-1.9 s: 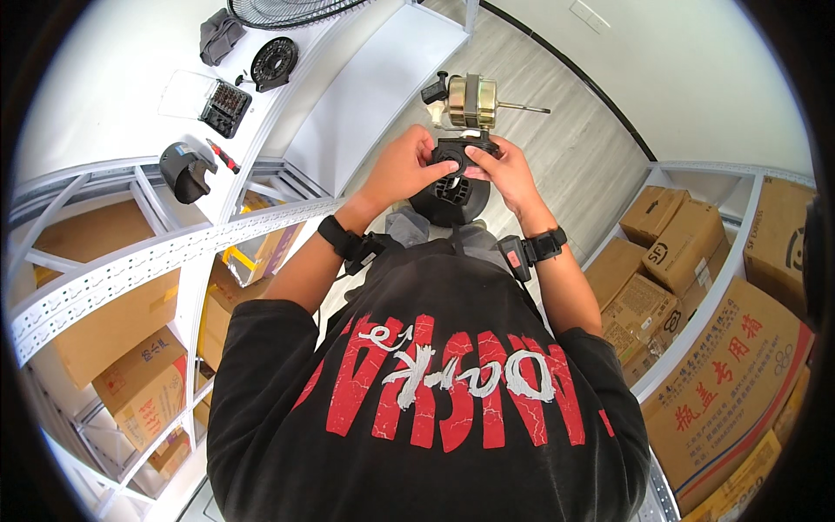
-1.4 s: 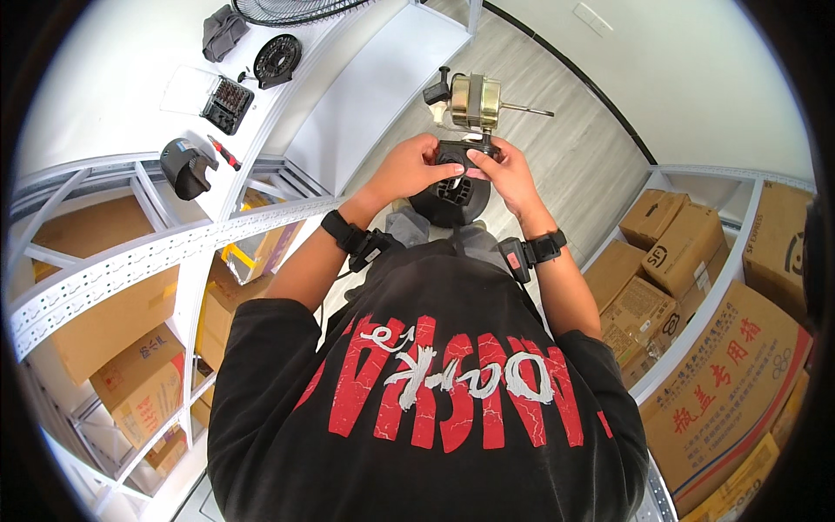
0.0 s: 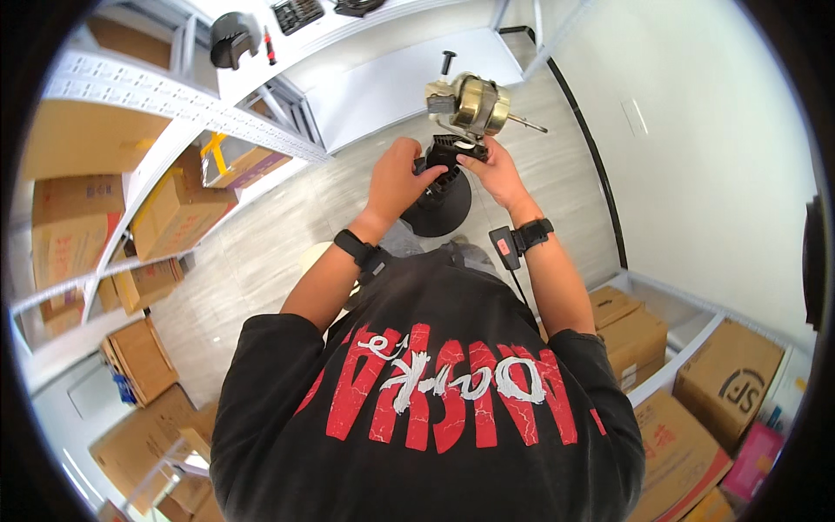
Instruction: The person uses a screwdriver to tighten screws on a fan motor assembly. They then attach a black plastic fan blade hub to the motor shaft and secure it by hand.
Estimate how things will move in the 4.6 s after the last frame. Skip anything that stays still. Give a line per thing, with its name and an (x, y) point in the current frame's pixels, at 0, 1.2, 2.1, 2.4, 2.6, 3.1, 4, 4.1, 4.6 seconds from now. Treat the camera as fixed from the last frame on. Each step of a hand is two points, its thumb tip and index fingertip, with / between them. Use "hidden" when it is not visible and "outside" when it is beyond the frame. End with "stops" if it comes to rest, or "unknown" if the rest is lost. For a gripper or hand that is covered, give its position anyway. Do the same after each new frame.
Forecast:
brass fan motor with black bracket: (476, 110) (460, 105) (428, 115) (429, 119) (443, 124) (457, 141) (407, 103) (405, 100) (414, 94)
left hand: (443, 170)/(419, 156) (436, 167)/(424, 161) (435, 172)/(416, 176) (434, 174)/(418, 176) (434, 177)/(418, 178) (433, 184)/(422, 183) (434, 161)/(419, 173) stops
right hand: (459, 158)/(461, 139) (455, 154)/(455, 142) (447, 159)/(438, 139) (445, 158)/(434, 140) (446, 162)/(436, 150) (453, 163)/(442, 150) (435, 148)/(426, 126) (431, 144)/(427, 123) (431, 140)/(432, 125)

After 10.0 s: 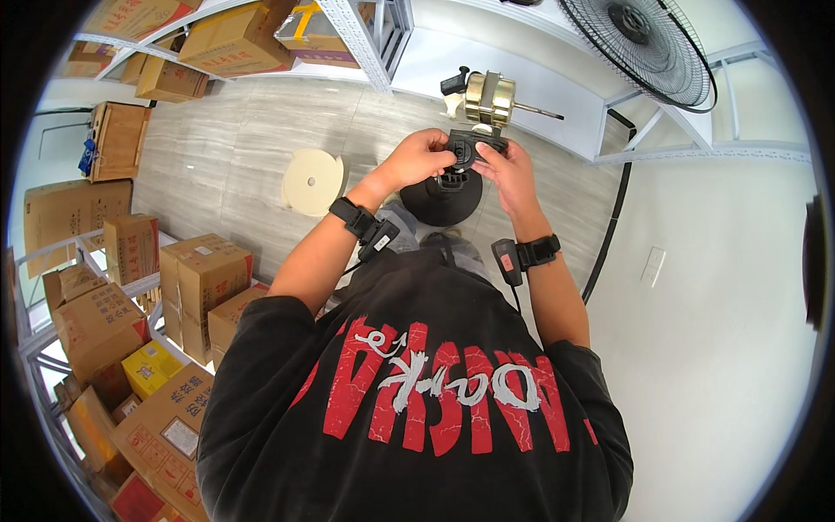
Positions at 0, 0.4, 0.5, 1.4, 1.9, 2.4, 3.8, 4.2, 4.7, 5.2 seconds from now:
brass fan motor with black bracket: (488, 103) (486, 103) (487, 103) (485, 103) (482, 104) (485, 104) (449, 126) (420, 139) (400, 155) (399, 161)
left hand: (455, 159)/(455, 154) (466, 159)/(454, 155) (464, 157)/(452, 150) (463, 161)/(454, 148) (461, 161)/(452, 149) (440, 155)/(436, 135) (449, 168)/(447, 149) (443, 173)/(438, 156) (448, 174)/(441, 168) (445, 177)/(440, 160)
right hand: (480, 142)/(479, 141) (478, 144)/(479, 142) (480, 143)/(480, 139) (480, 142)/(482, 141) (478, 143)/(482, 141) (478, 154)/(482, 138) (472, 164)/(474, 134) (466, 166)/(458, 135) (456, 168)/(438, 138) (453, 172)/(433, 148)

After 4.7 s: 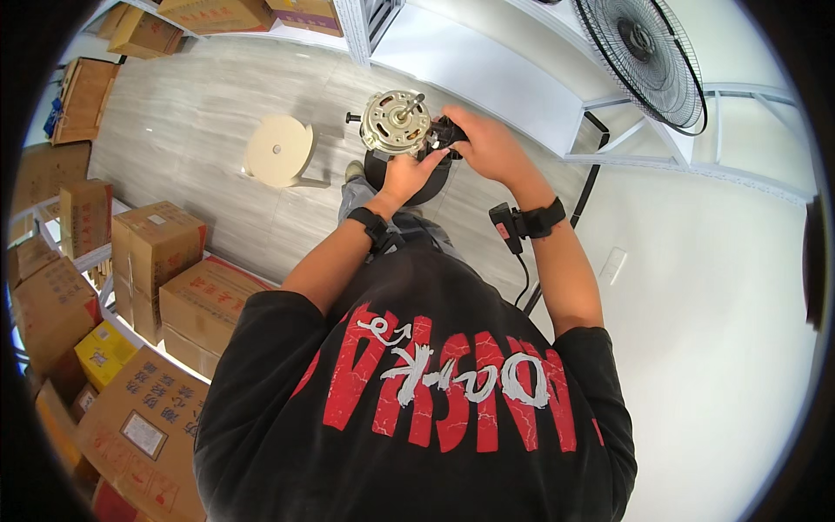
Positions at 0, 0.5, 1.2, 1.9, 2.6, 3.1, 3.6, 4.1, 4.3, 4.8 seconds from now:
brass fan motor with black bracket: (398, 124) (395, 130) (410, 128) (404, 131) (402, 133) (407, 132) (404, 133) (416, 135) (419, 137) (450, 138)
left hand: (443, 151)/(435, 143) (438, 153)/(435, 135) (443, 157)/(438, 134) (411, 163)/(415, 138) (382, 158)/(404, 136) (393, 157)/(405, 138) (357, 117)/(406, 121) (369, 118)/(405, 121) (380, 119)/(408, 124) (433, 125)/(425, 127)
right hand: (457, 145)/(444, 111) (455, 148)/(440, 120) (461, 154)/(450, 126) (454, 153)/(444, 124) (430, 161)/(443, 120) (443, 150)/(447, 124) (446, 117)/(449, 122) (452, 121)/(449, 125) (454, 126)/(450, 125) (456, 142)/(449, 128)

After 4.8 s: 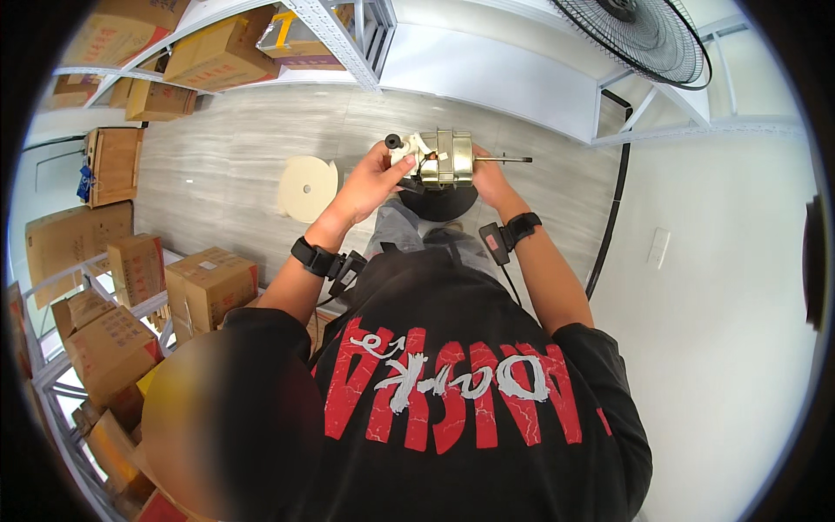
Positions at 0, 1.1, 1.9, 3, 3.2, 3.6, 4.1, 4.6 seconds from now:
brass fan motor with black bracket: (442, 158) (440, 141) (477, 149) (515, 217) (522, 214) (517, 208) (519, 219) (516, 224)
black fan stand with round base: (440, 201) (437, 191) (434, 191) (471, 162) (475, 163) (474, 159) (458, 194) (455, 188)
left hand: (413, 153)/(412, 155) (397, 135)/(409, 132) (426, 141)/(432, 141) (474, 194)/(504, 172) (475, 200)/(512, 183) (467, 189)/(498, 179) (464, 195)/(493, 196) (470, 36)/(478, 27)
right hand: (455, 158)/(447, 145) (461, 139)/(452, 149) (488, 149)/(480, 142) (541, 207)/(531, 187) (546, 203)/(536, 185) (530, 223)/(535, 202) (508, 227)/(532, 206) (467, 192)/(512, 201)

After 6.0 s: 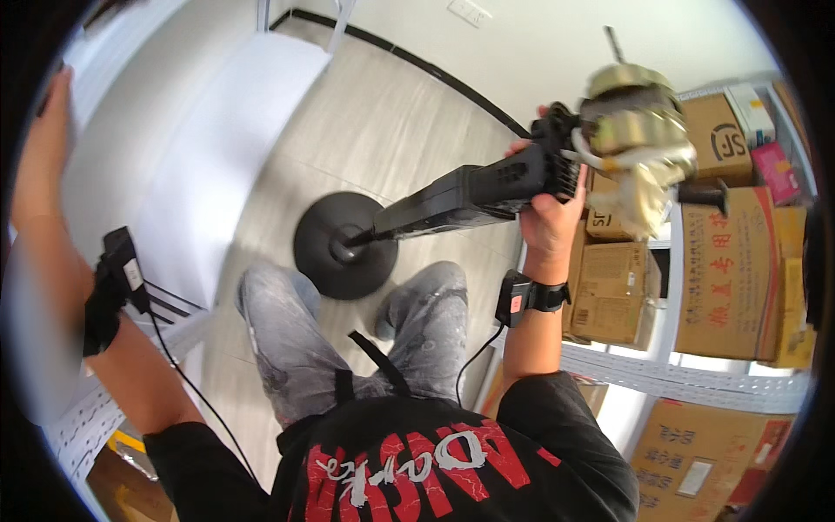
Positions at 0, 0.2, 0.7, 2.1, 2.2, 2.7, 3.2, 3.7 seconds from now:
brass fan motor with black bracket: (631, 136) (598, 120) (548, 92) (598, 96) (595, 93) (553, 58) (545, 66) (538, 68)
black fan stand with round base: (444, 205) (461, 204) (474, 251) (516, 230) (515, 230) (500, 219) (498, 239) (500, 244)
small screw: hidden hidden hidden (371, 131) (373, 133) (388, 120) hidden hidden
right hand: (540, 198)/(553, 122) (511, 185)/(531, 121) (482, 160)/(557, 122) (522, 207)/(524, 204) (522, 206)/(522, 202) (512, 180)/(515, 180) stops

